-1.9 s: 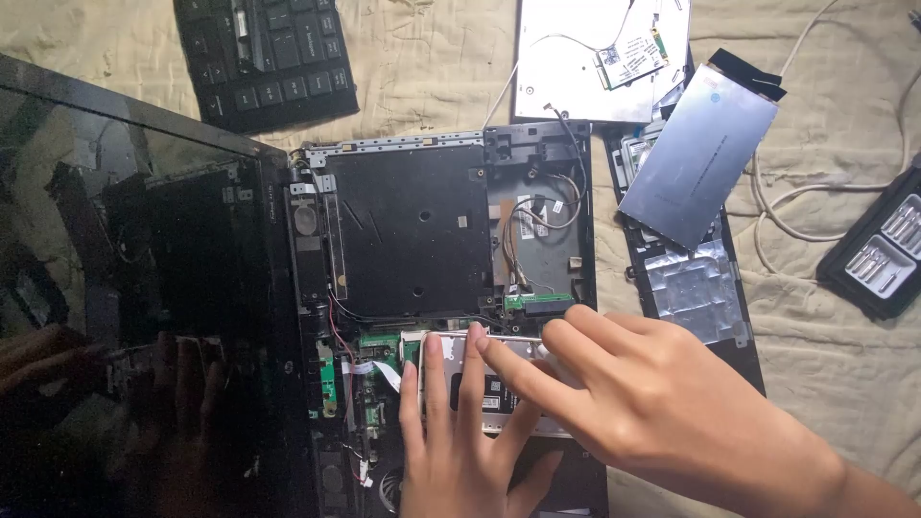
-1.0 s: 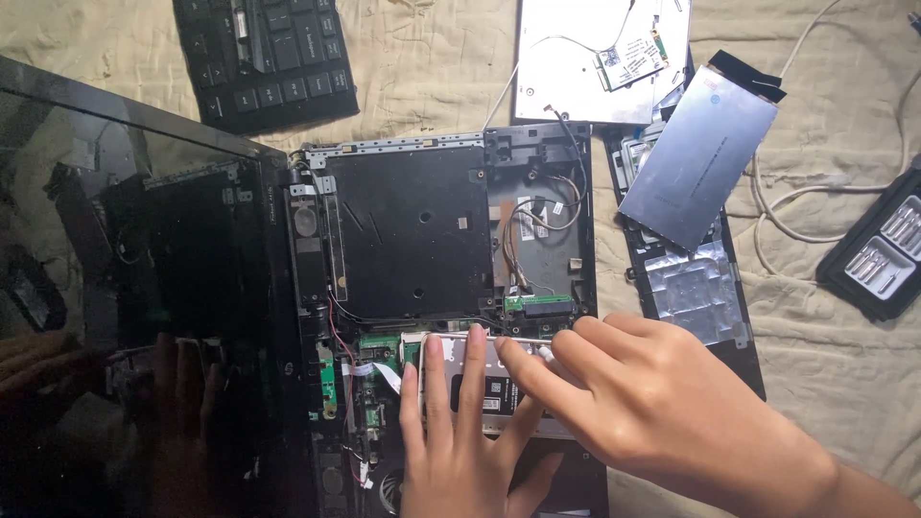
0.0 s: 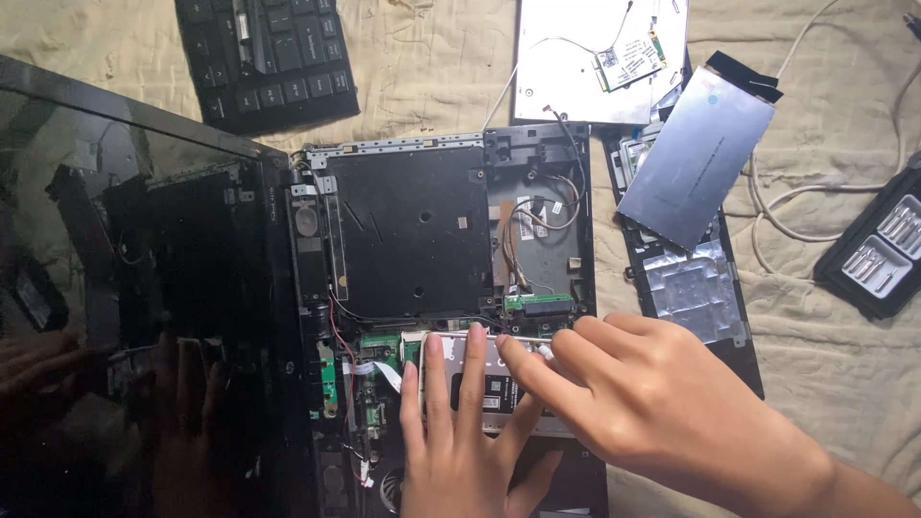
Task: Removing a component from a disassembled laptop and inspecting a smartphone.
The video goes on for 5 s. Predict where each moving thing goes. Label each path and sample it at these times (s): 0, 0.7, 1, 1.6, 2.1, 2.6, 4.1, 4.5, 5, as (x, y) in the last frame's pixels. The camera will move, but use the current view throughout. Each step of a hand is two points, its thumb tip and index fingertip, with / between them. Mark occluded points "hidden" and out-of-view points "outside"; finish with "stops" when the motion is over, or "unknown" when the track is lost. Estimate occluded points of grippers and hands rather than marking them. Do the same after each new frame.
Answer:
right hand: (561, 395)/(512, 335) (562, 390)/(513, 335) (564, 389)/(515, 335) (564, 386)/(515, 333) (565, 393)/(517, 334) (568, 403)/(507, 340) (562, 395)/(488, 328) (564, 386)/(508, 336) (561, 391)/(484, 333)

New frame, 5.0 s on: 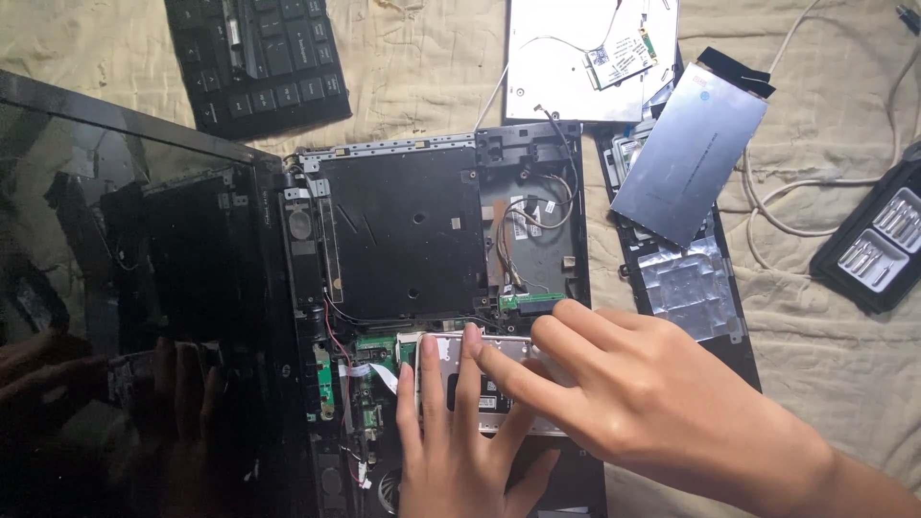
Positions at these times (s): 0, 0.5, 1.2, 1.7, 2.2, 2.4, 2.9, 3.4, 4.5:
right hand: (554, 390)/(475, 334) (556, 393)/(490, 331) (558, 390)/(485, 331) (562, 391)/(491, 333) (563, 388)/(497, 334) (558, 391)/(496, 335) (553, 393)/(473, 343) (558, 396)/(490, 340) (560, 390)/(496, 332)

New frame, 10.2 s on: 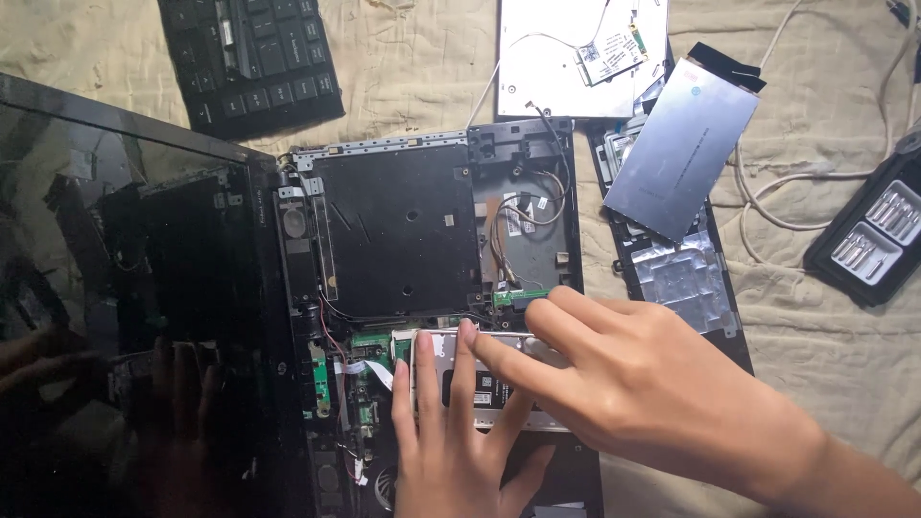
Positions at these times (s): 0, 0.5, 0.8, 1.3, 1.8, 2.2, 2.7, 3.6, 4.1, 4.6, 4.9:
Samsung smartphone frame with black battery: (492, 380) (491, 380) (491, 380) (492, 375) (491, 374) (493, 374) (493, 363) (471, 313) stops
silver precision screwdriver: (534, 347) (530, 351) (536, 349) (545, 346) (555, 344) (546, 347) (534, 338) hidden hidden hidden hidden
left hand: (550, 447)/(537, 370) (549, 446)/(537, 373) (552, 447)/(537, 360) (550, 444)/(522, 352) (551, 448)/(524, 351) (549, 448)/(519, 357) (556, 425)/(522, 335) (529, 390)/(476, 304) stops
right hand: (543, 390)/(481, 325) (542, 373)/(474, 317) (541, 368)/(557, 357) (559, 365)/(567, 363) (564, 382)/(535, 346) (564, 388)/(520, 346) (555, 354)/(553, 333) (547, 339)/(530, 312) (555, 344)/(532, 312) stops

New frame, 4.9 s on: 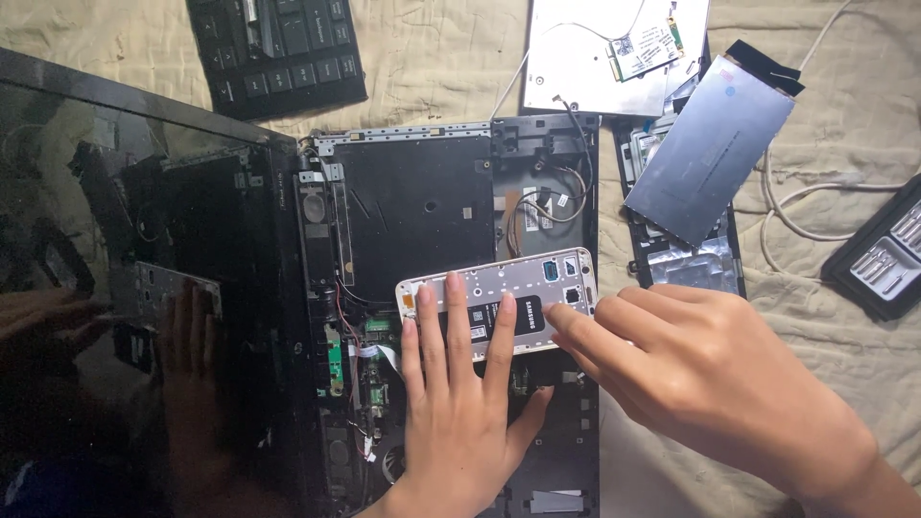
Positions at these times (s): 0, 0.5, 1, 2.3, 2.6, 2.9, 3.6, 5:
right hand: (580, 345)/(563, 313) (589, 347)/(561, 310) (595, 350)/(562, 308) (593, 353)/(561, 313) stops

